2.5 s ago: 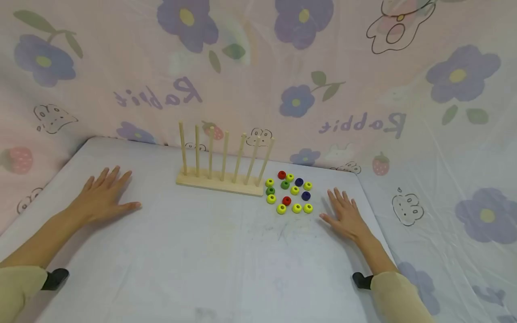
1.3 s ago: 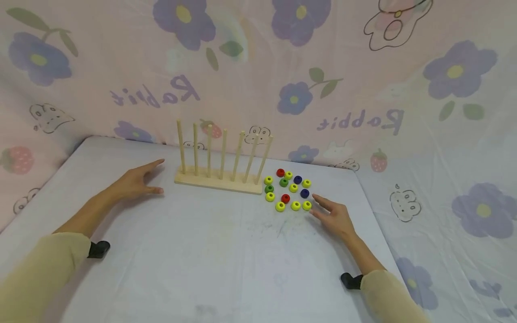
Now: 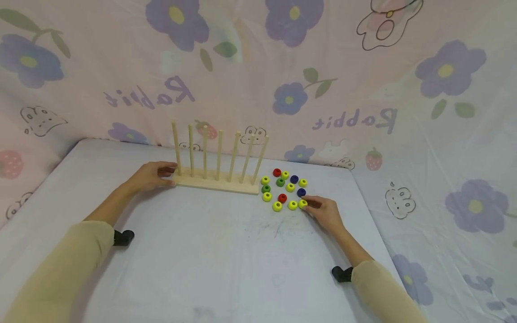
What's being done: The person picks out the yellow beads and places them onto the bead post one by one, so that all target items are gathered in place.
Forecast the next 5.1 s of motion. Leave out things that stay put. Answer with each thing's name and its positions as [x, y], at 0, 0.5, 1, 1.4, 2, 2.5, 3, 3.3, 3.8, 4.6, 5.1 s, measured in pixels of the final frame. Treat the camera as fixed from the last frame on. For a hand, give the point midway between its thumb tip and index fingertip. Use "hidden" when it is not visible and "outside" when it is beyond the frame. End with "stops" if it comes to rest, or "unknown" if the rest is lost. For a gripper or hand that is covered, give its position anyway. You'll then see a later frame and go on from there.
yellow bead: [303, 204] [302, 196] [301, 188] [297, 176] [293, 160] [285, 143] [275, 132] [269, 125] [249, 123] [217, 113] [197, 111]
right hand: [306, 204] [305, 197] [304, 188] [299, 176] [295, 161] [288, 145] [278, 133] [271, 127] [250, 123] [216, 113] [197, 111]

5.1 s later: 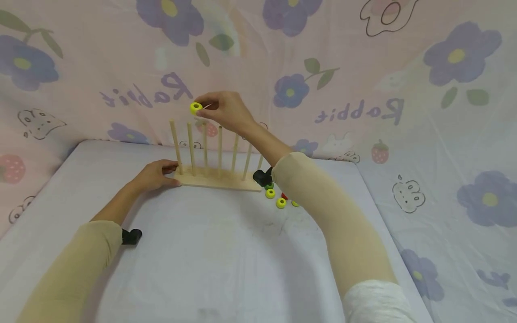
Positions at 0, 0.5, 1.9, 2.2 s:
yellow bead: [196, 108] [184, 108] [171, 120] [181, 170]
right hand: [195, 108] [182, 108] [171, 120] [174, 118]

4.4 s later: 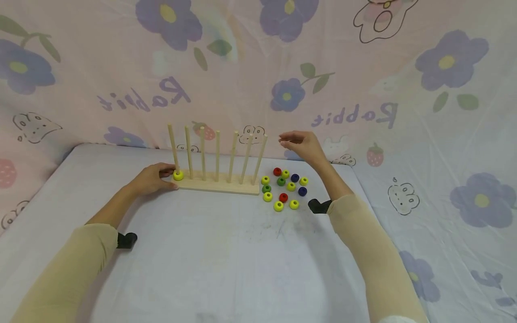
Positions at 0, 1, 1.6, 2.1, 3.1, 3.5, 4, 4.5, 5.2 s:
yellow bead: [304, 181] [304, 181] [304, 181] [304, 181] [303, 169] [298, 162] [289, 154] [281, 140] [260, 123]
right hand: [283, 140] [306, 169] [310, 178] [307, 180] [306, 169] [300, 161] [293, 153] [284, 141] [261, 123]

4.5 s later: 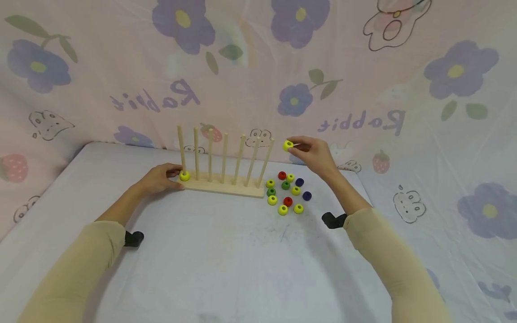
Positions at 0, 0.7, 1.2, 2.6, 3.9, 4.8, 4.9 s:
yellow bead: [288, 144] [268, 127] [248, 122] [191, 116] [178, 127] [184, 173] [184, 173]
right hand: [290, 145] [269, 127] [248, 122] [190, 117] [179, 125] [200, 112] [206, 111]

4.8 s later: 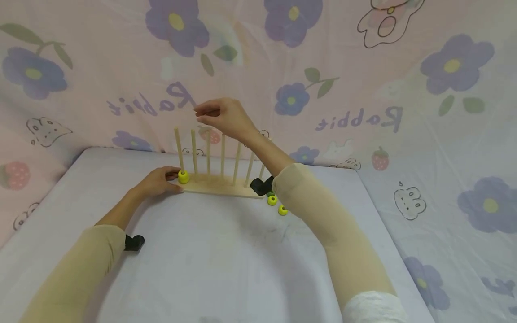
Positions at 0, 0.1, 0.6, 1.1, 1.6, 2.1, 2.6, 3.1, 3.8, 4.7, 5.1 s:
right hand: [196, 114] [202, 114] [231, 116] [256, 125] [278, 137] [291, 156] [297, 168] [302, 180] [299, 189] [299, 188] [303, 182]

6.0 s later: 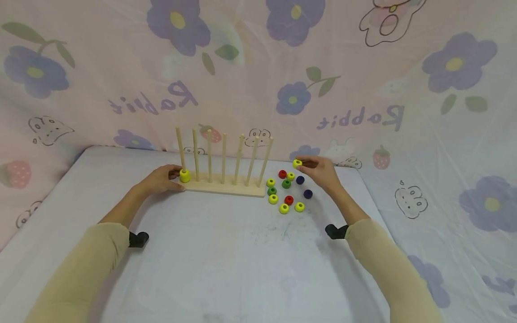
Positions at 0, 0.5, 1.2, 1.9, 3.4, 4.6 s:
yellow bead: [297, 163] [289, 151] [282, 136] [263, 125] [209, 120] [178, 121]
right hand: [298, 163] [291, 151] [283, 135] [265, 126] [209, 120] [179, 121]

